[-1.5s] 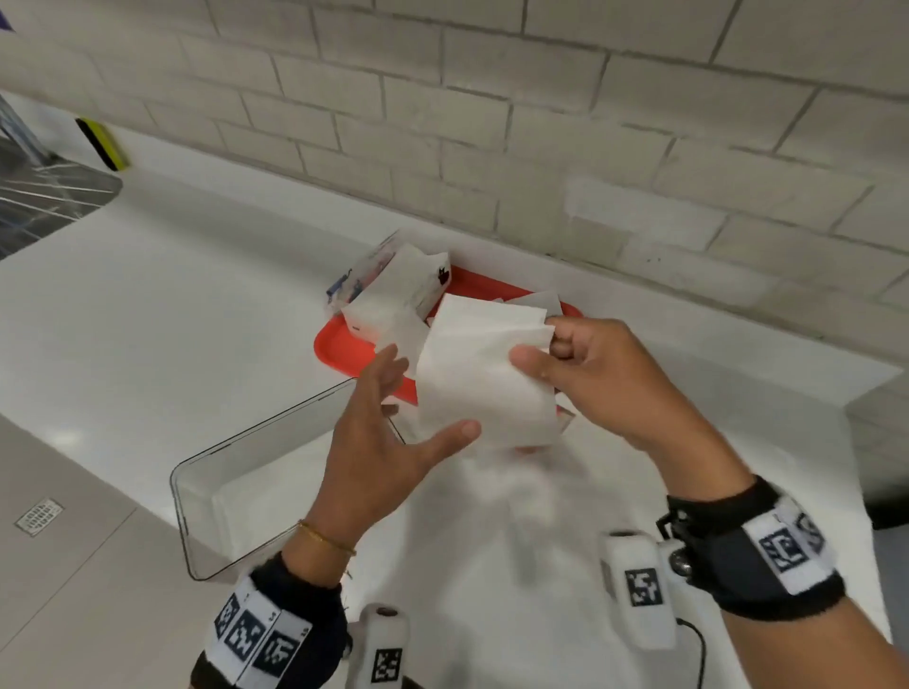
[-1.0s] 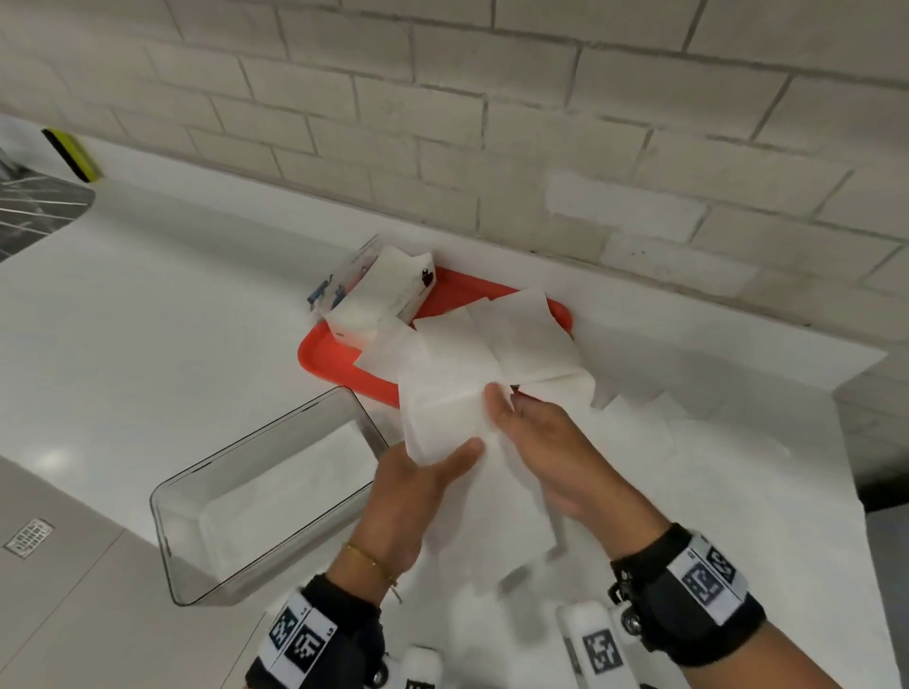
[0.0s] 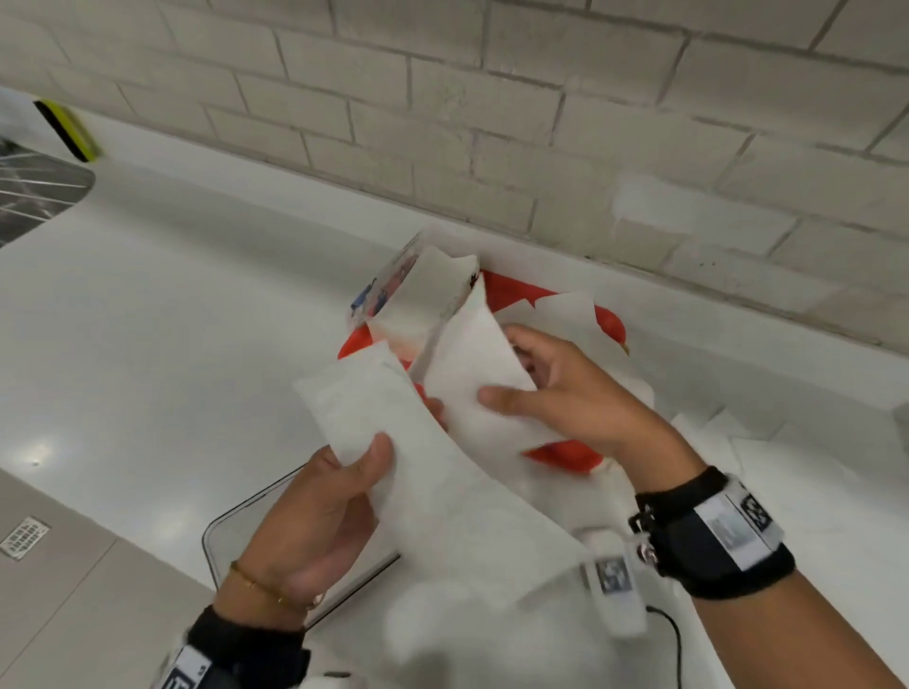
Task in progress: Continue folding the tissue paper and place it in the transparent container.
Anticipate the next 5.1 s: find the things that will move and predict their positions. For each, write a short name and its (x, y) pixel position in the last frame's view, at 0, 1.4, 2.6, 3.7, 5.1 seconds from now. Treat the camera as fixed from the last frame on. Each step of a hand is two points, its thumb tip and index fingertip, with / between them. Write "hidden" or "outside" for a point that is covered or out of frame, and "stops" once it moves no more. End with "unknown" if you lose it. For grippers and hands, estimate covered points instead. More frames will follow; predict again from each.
white tissue stack: (440, 476) (474, 413) (585, 541) (574, 555) (539, 574)
left hand: (395, 434)/(418, 416) (437, 398)/(453, 380) (529, 571)/(555, 460) (530, 566)/(519, 545) (498, 601)/(485, 571)
right hand: (478, 397)/(472, 346) (497, 389)/(504, 386) (604, 564)/(592, 520) (613, 570)/(621, 555) (573, 598)/(579, 564)

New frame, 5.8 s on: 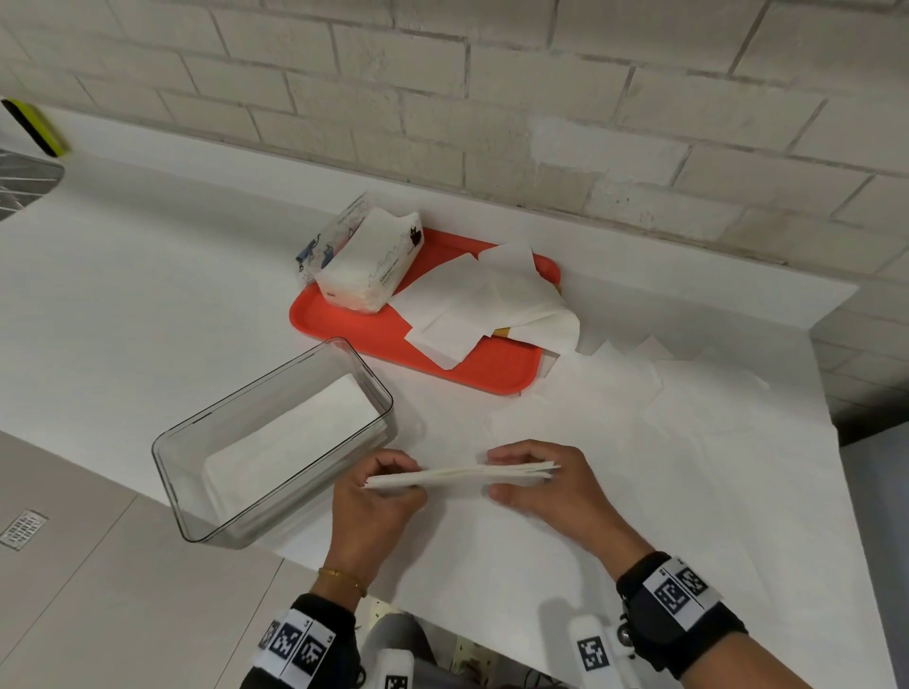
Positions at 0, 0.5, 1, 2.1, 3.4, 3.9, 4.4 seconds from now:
white tissue stack: (460, 475) (460, 468) (467, 457) (455, 460) (437, 437) (280, 420) (283, 430)
left hand: (419, 499)/(418, 475) (426, 487)/(420, 462) (443, 491)/(437, 466) (425, 490)/(424, 472) (446, 471)/(436, 482) (222, 443)/(202, 428) (219, 463)/(208, 429)
right hand: (490, 496)/(489, 460) (495, 478)/(498, 452) (489, 484)/(496, 455) (487, 472)/(482, 453) (446, 412)/(442, 397) (345, 395)/(380, 392) (346, 396)/(348, 393)

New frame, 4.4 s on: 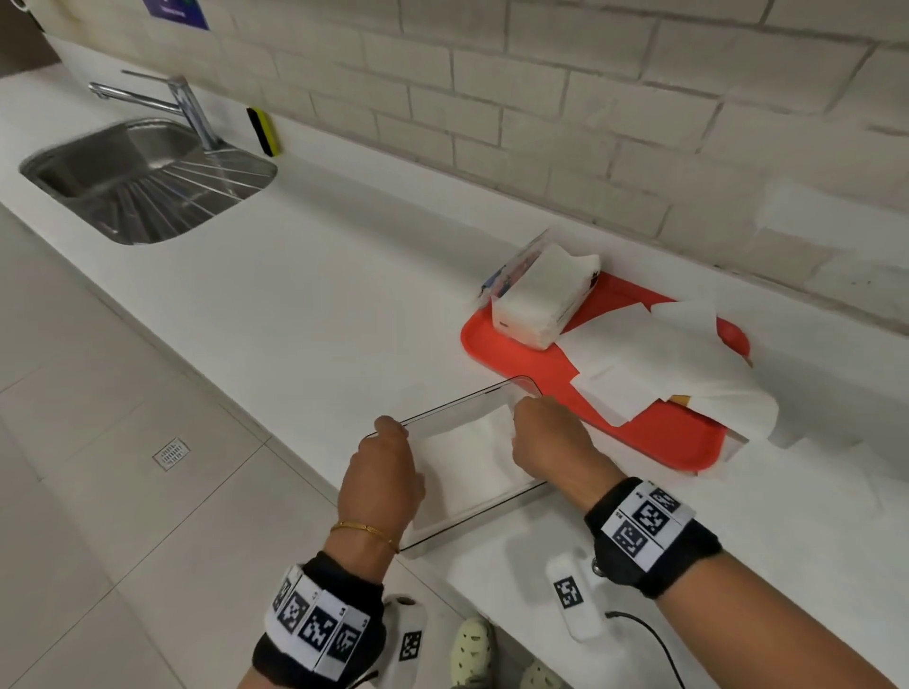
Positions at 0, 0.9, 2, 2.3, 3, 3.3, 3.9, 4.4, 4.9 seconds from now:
white tissue stack: (466, 457) (476, 462) (487, 475) stops
white tissue stack: hidden hidden (700, 544) (709, 531) (732, 443) (689, 506) (704, 529) (761, 497) (719, 484)
left hand: (404, 473)/(397, 438) (449, 500)/(460, 467) (676, 556)/(672, 515) (714, 571)/(668, 495) (729, 426)/(716, 410) (694, 477)/(687, 467) (724, 517)/(689, 493) (742, 484)/(745, 473) (699, 489)/(664, 428)
right hand: (524, 436)/(523, 433) (530, 441)/(514, 432) (704, 523)/(679, 475) (708, 517)/(704, 500) (789, 482)/(781, 428) (780, 550)/(728, 470) (768, 523)/(767, 502) (771, 432)/(769, 415) (764, 530)/(777, 529)

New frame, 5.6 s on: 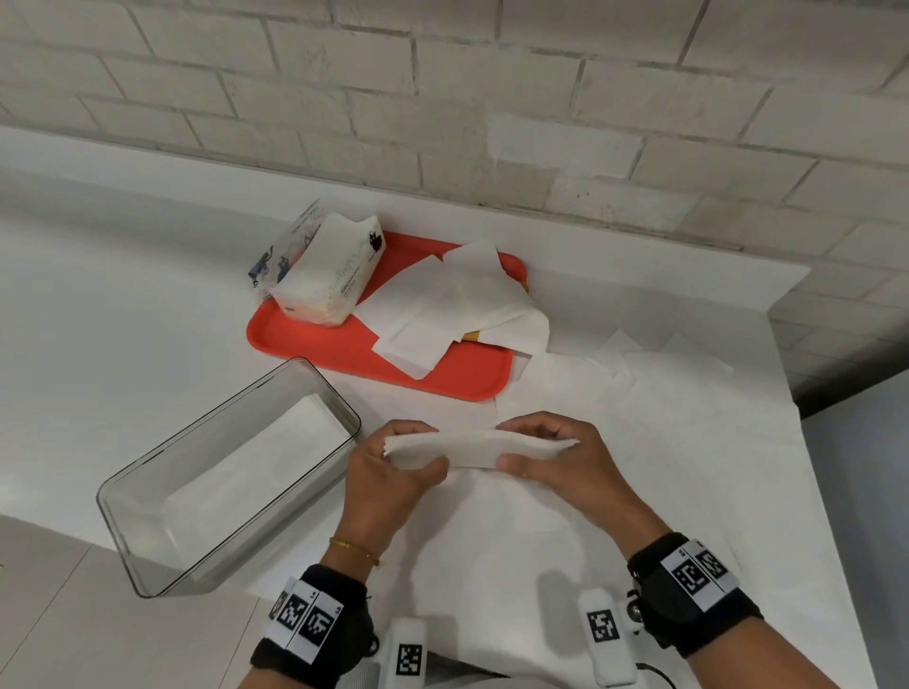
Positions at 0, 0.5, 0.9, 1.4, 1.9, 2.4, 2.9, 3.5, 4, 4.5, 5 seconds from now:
white tissue stack: (476, 449) (476, 458) (473, 451) (296, 418) (244, 454) (259, 459) (276, 458) stops
white tissue stack: hidden hidden hidden hidden (522, 477) (522, 471) (487, 406) (442, 428) (440, 466) (426, 463) (480, 402)
left hand: (443, 467)/(435, 440) (441, 479)/(442, 464) (437, 473)/(438, 455) (240, 452)/(254, 484) (189, 481)/(202, 491) (202, 495)/(170, 494) (309, 429)/(278, 397) (436, 392)/(444, 394) (438, 427)/(443, 430) (424, 426)/(427, 425) (419, 386)/(440, 370)
right hand: (501, 464)/(506, 430) (497, 470)/(502, 447) (497, 458)/(499, 440) (468, 419)/(465, 406) (497, 478)/(479, 419) (504, 470)/(506, 443) (475, 391)/(473, 357) (519, 415)/(509, 372) (563, 479)/(535, 473) (570, 481)/(557, 480) (484, 362)/(483, 341)

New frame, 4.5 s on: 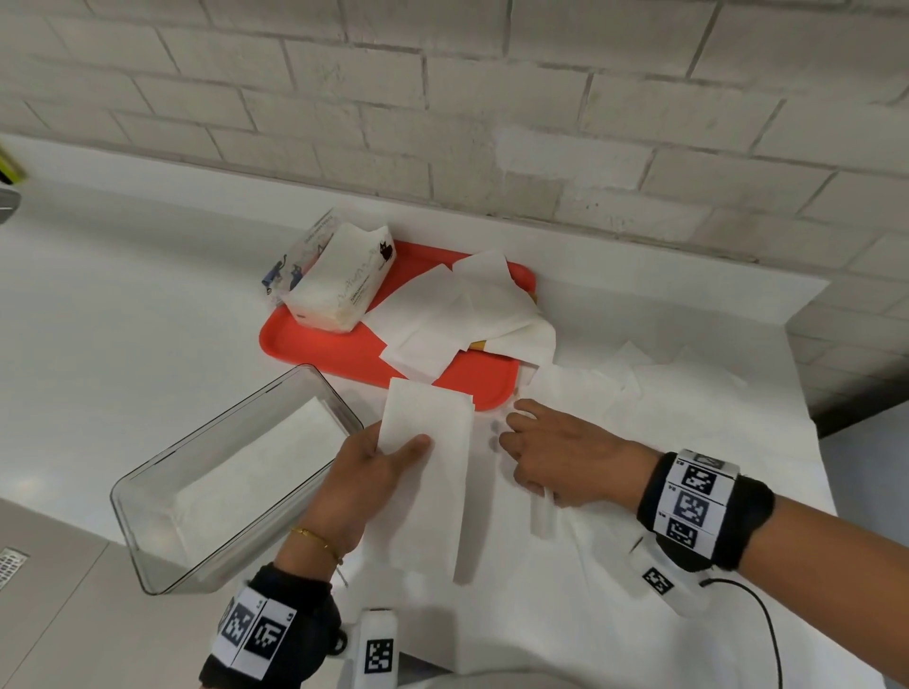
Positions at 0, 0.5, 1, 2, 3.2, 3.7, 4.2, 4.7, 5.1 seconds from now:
white tissue stack: (426, 472) (480, 412) (477, 435) (494, 429) (492, 439) (488, 438) (500, 447) (303, 454) (248, 467)
left hand: (425, 435)/(428, 434) (420, 395)/(442, 379) (479, 405)/(477, 391) (458, 445)/(445, 421) (448, 468)/(446, 441) (452, 461)/(453, 438) (442, 445)/(447, 432) (237, 462)/(254, 454) (195, 486)/(208, 476)
right hand: (573, 494)/(559, 493) (484, 373)/(484, 352) (490, 348)/(482, 337) (526, 442)/(539, 416) (520, 460)/(533, 427) (523, 456)/(532, 435) (543, 438)/(533, 416) (428, 410)/(416, 396) (455, 414)/(451, 388)

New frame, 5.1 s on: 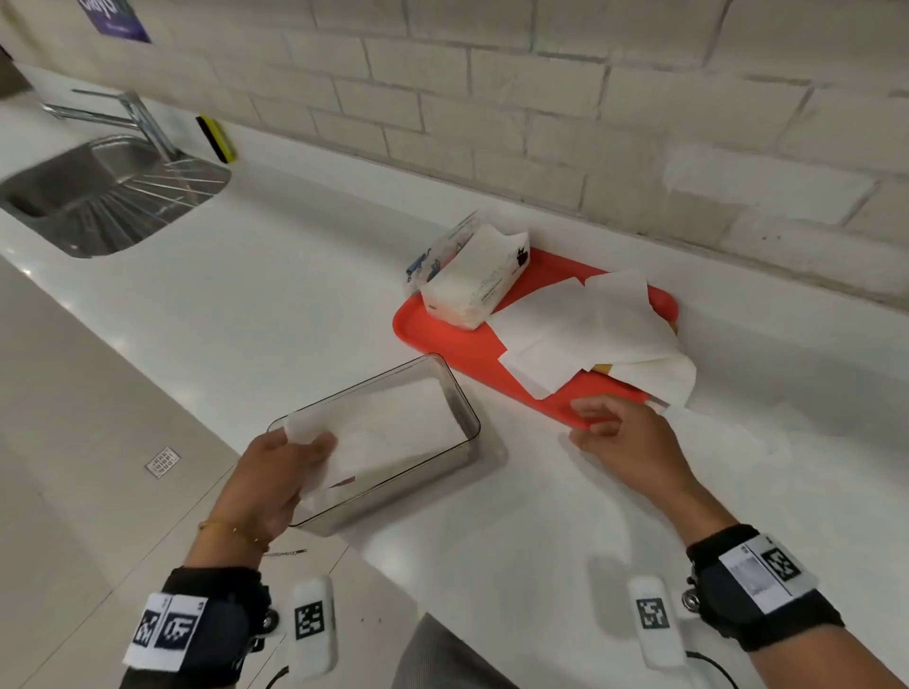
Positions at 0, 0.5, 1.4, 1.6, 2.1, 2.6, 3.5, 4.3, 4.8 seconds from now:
white tissue sheets: (643, 341) (643, 341) (643, 341) (643, 341) (643, 341) (637, 336) (704, 388) (709, 404) (639, 445)
left hand: (331, 442)/(341, 436) (329, 448)/(324, 440) (351, 459)/(307, 442) (332, 448)/(296, 436) (322, 439)/(296, 430) (198, 418)/(178, 397) (617, 355)/(644, 388) (622, 396)/(634, 387) (584, 368)/(630, 389)
right hand: (571, 435)/(571, 407) (579, 432)/(577, 426) (583, 433)/(579, 426) (582, 433)/(577, 426) (582, 426)/(575, 420) (673, 366)/(668, 316) (734, 361)/(701, 359) (740, 365)/(725, 347) (660, 404)/(656, 392)

